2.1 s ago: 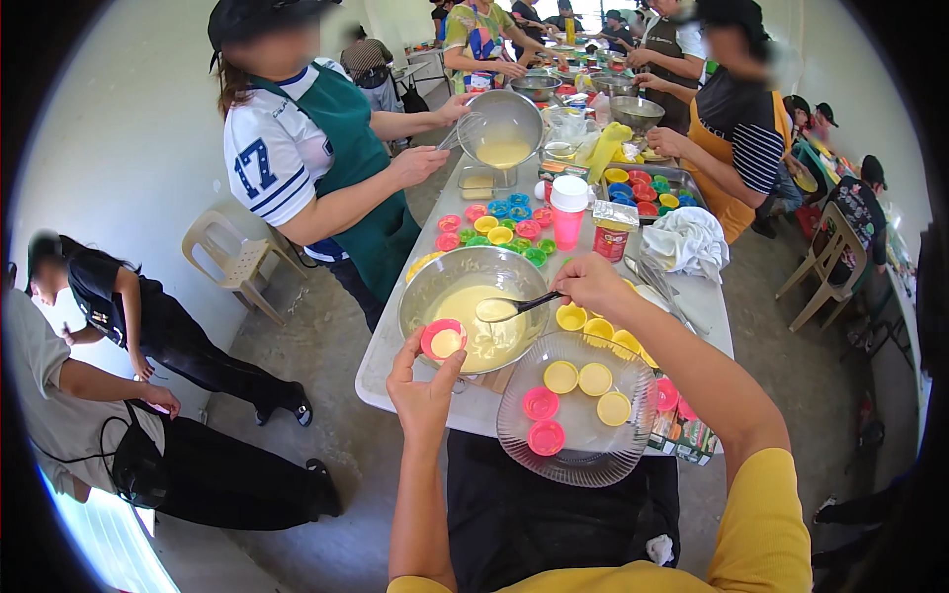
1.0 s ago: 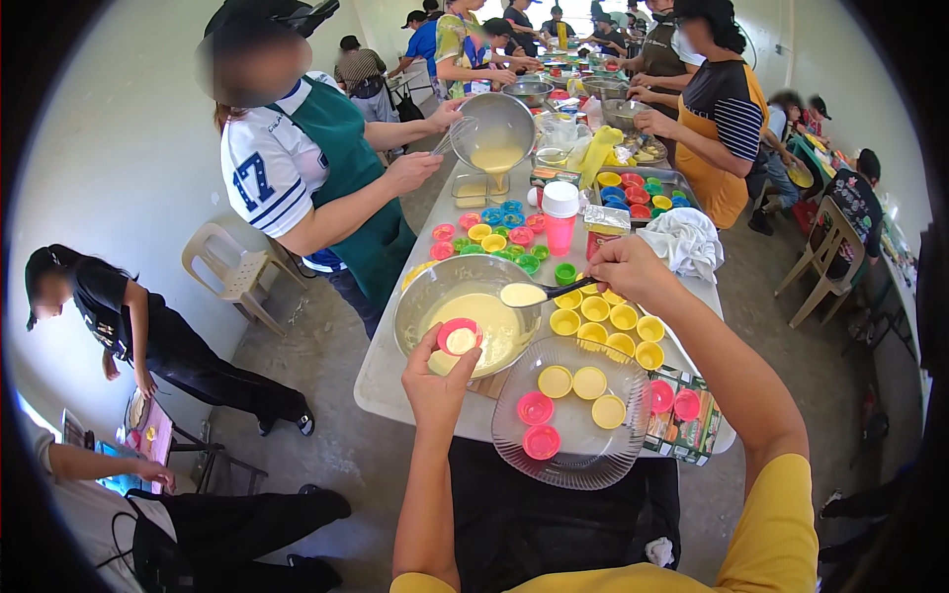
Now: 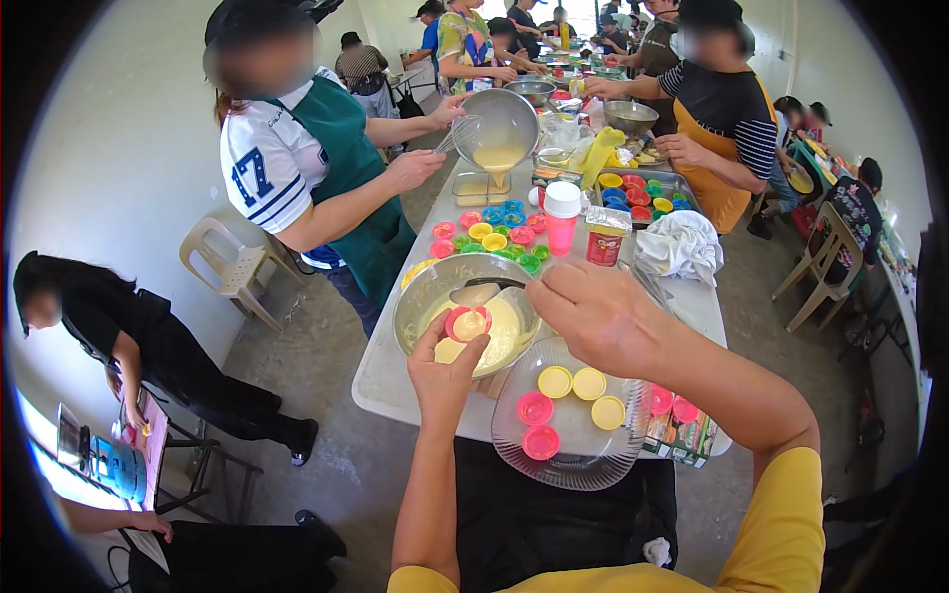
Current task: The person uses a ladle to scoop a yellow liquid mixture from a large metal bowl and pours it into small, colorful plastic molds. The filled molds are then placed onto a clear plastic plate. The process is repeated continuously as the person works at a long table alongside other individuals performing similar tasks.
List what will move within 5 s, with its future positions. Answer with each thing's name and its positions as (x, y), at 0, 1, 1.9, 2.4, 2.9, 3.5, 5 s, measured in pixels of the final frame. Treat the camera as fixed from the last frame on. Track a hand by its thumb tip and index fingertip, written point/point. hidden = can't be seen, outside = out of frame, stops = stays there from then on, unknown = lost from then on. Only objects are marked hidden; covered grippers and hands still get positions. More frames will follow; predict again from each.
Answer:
black plastic spoon: (498, 285) (493, 294) (511, 303) (500, 311) (515, 317) (574, 319) (501, 294)
pink plastic mold: (469, 323) hidden (451, 334) (429, 345) (428, 348) (448, 343) (466, 333)
right hand: (558, 321)/(544, 298) (554, 342)/(530, 309) (557, 284)/(549, 285) (520, 320)/(517, 317) (549, 298)/(543, 302) (614, 299)/(605, 300) (550, 279)/(540, 276)

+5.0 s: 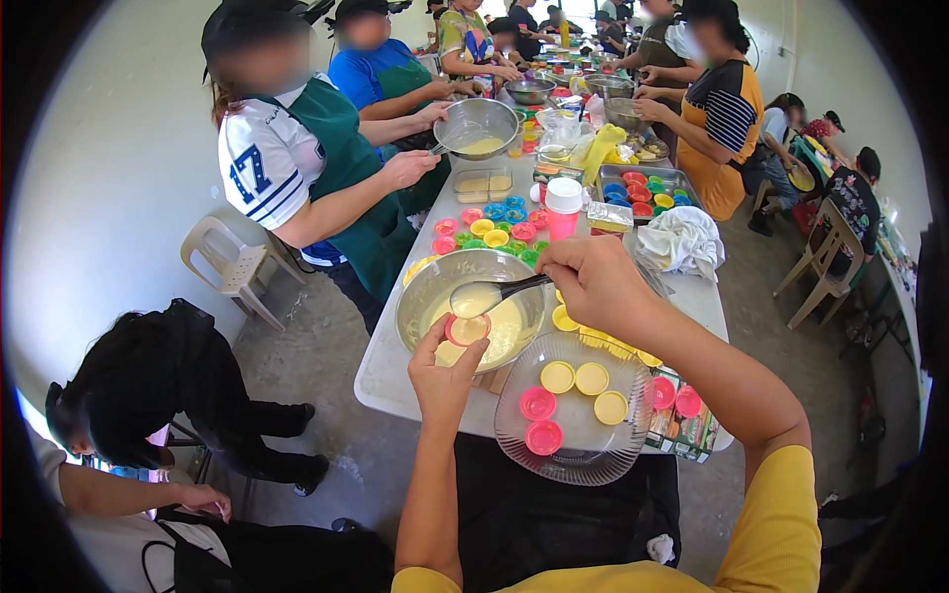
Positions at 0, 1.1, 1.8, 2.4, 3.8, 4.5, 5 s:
black plastic spoon: (504, 288) (543, 309) (525, 323) (520, 328) (521, 340) stops
pink plastic mold: (469, 328) (454, 334) (433, 366) (448, 367) (579, 432) (606, 457) (589, 452)
left hand: (483, 342)/(451, 315) (468, 350)/(437, 323) (447, 379)/(416, 353) (460, 381)/(430, 353) (580, 448)/(567, 408) (599, 471)/(594, 411) (552, 464)/(534, 434)
right hand: (554, 273)/(544, 270) (569, 285)/(564, 288) (554, 340)/(547, 335) (557, 334)/(535, 324) (605, 450)/(576, 424) (614, 468)/(587, 452) (592, 454)/(576, 433)

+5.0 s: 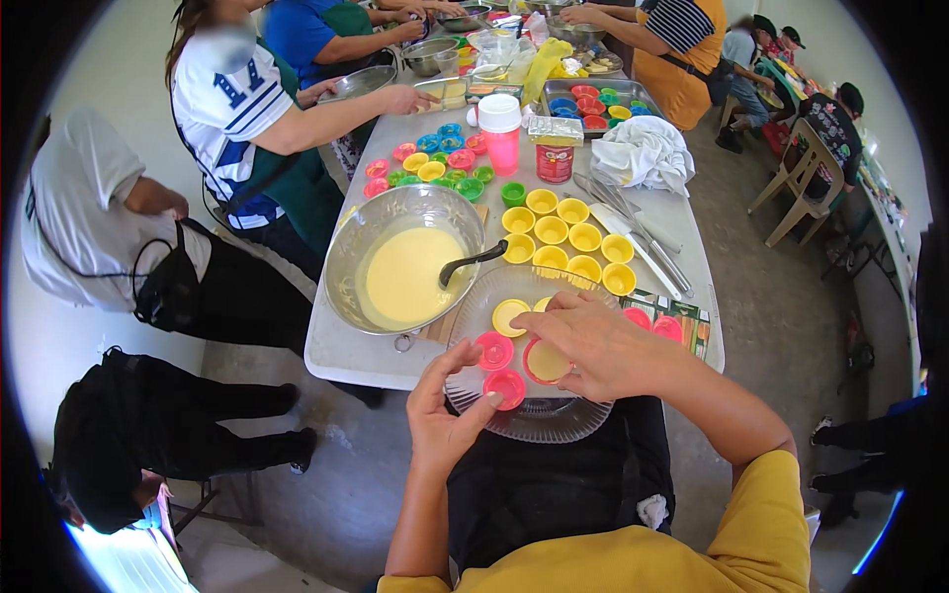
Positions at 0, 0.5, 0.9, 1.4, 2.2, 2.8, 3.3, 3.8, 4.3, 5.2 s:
pink plastic mold: (547, 360) (516, 345) (503, 339) (493, 330) (495, 293) stops
pink plastic mold: (504, 390) (504, 390) (504, 390) (504, 390) (504, 390) (504, 390) (453, 377) (479, 337) (490, 317) (360, 296)
left hand: (498, 396)/(466, 343) (446, 393)/(428, 361) (436, 386)/(419, 353) unknown
right hand: (557, 378)/(522, 325) (534, 370)/(510, 321) (527, 369)/(501, 317) (516, 363)/(495, 303) (545, 326)/(553, 263) (553, 361)/(563, 308) (559, 348)/(572, 293) (510, 318)/(515, 254) (501, 293)/(510, 236) (477, 213)/(459, 203)

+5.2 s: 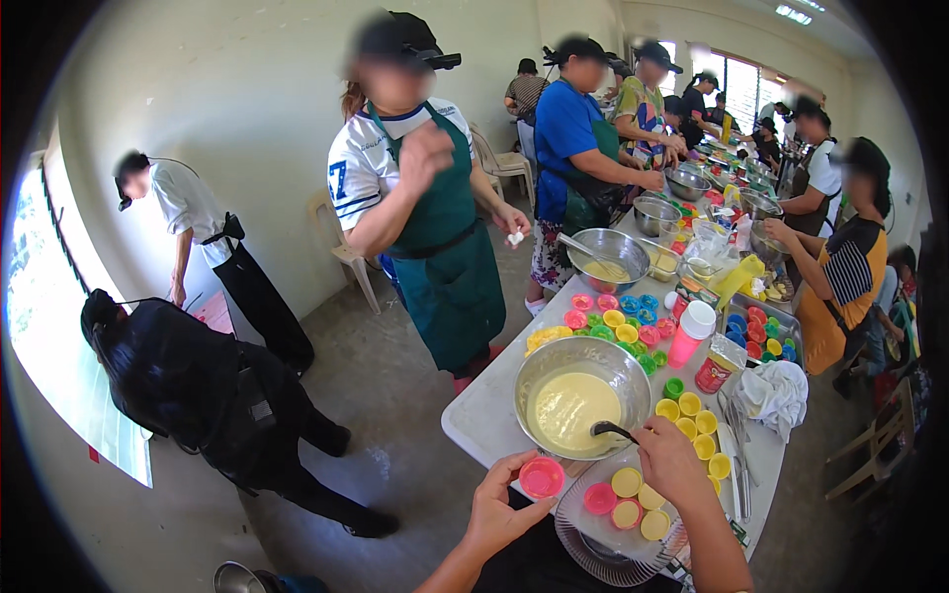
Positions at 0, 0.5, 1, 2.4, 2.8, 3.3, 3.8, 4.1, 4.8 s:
black plastic spoon: (615, 430) (617, 413) (608, 420) (602, 400) (615, 382) (577, 423) (625, 422) (641, 428) (650, 413)
pink plastic mold: (541, 477) (543, 471) (532, 470) (514, 470) (516, 470) (510, 455) (541, 448) (557, 443) (572, 421)
left hand: (554, 498)/(533, 453) (554, 493)/(533, 450) (544, 492)/(520, 449) (526, 493)/(503, 448) (526, 491)/(503, 448) (523, 474)/(497, 434) (548, 469)/(526, 426) (565, 461)/(542, 423) (575, 439)/(566, 399)
right hand: (644, 451)/(637, 437) (639, 420)/(639, 420) (631, 419)/(629, 419) (626, 396)/(620, 393) (638, 382)/(633, 377) (606, 416)/(602, 416) (660, 419)/(656, 418) (674, 425)/(670, 424) (683, 411)/(680, 411)

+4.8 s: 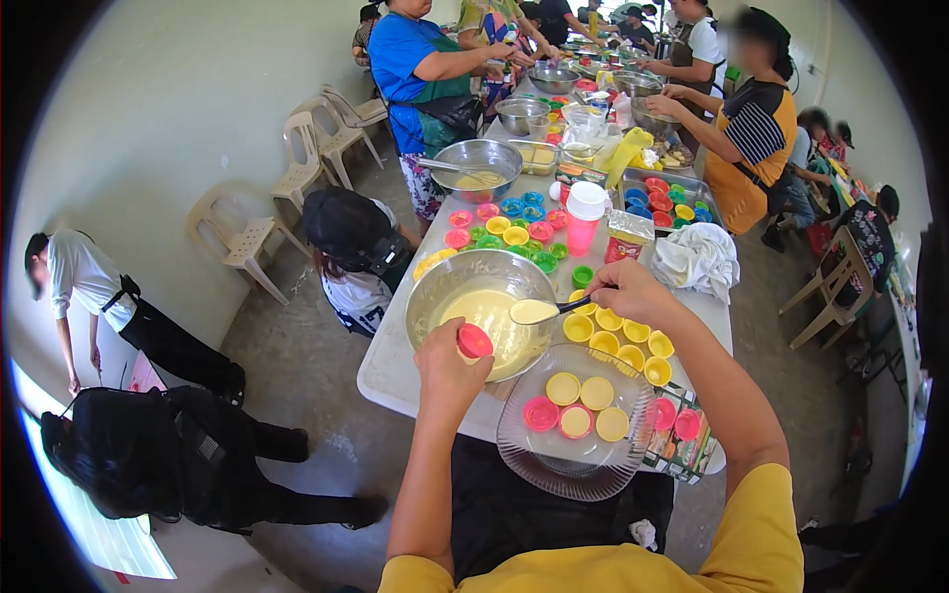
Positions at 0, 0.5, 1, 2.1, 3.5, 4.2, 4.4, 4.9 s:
black plastic spoon: (559, 308) (546, 292) (526, 284) (532, 309) (548, 325) (559, 299) (529, 291) (510, 275)
pink plastic mold: (473, 341) (505, 319) (501, 318) (480, 327) (447, 342) (474, 333) (484, 326) (483, 320)
left hand: (486, 359)/(460, 321) (518, 336)/(496, 303) (516, 334)/(490, 302) (498, 342)/(465, 310) (465, 357)/(434, 325) (491, 348)/(461, 317) (499, 340)/(470, 310) (499, 337)/(469, 305)
right hand: (592, 297)/(591, 298) (581, 281)/(578, 279) (577, 304)/(568, 287) (574, 299)/(568, 296) (580, 317)/(577, 316) (597, 293)/(593, 291) (575, 285)/(568, 282) (572, 297)/(557, 275)

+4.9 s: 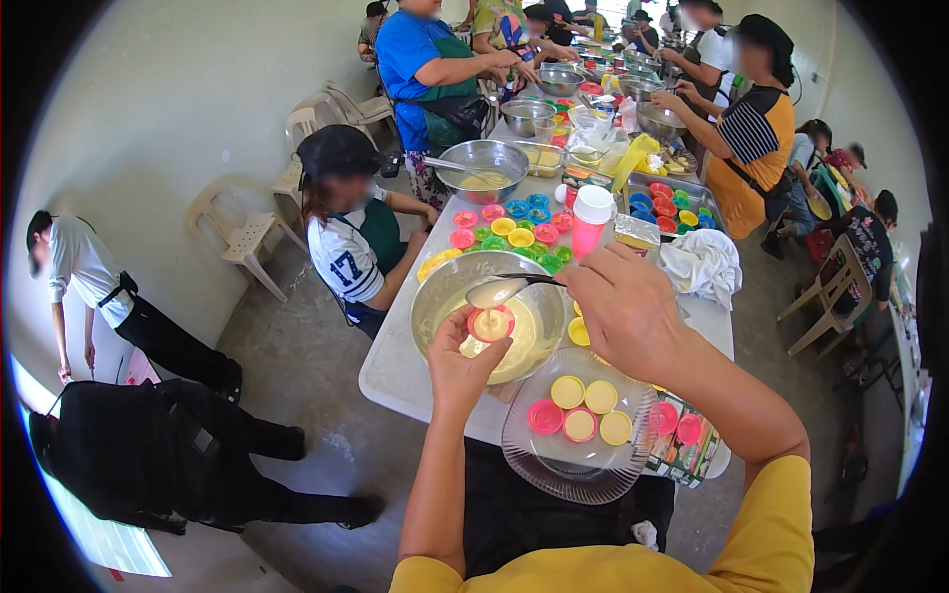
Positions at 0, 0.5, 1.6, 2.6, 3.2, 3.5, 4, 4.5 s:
right hand: (585, 302)/(572, 280) (585, 310)/(571, 282) (577, 325)/(561, 292) (579, 324)/(565, 293) (574, 327)/(566, 301) (576, 321)/(562, 292) (573, 336)/(564, 311) (580, 324)/(568, 293)

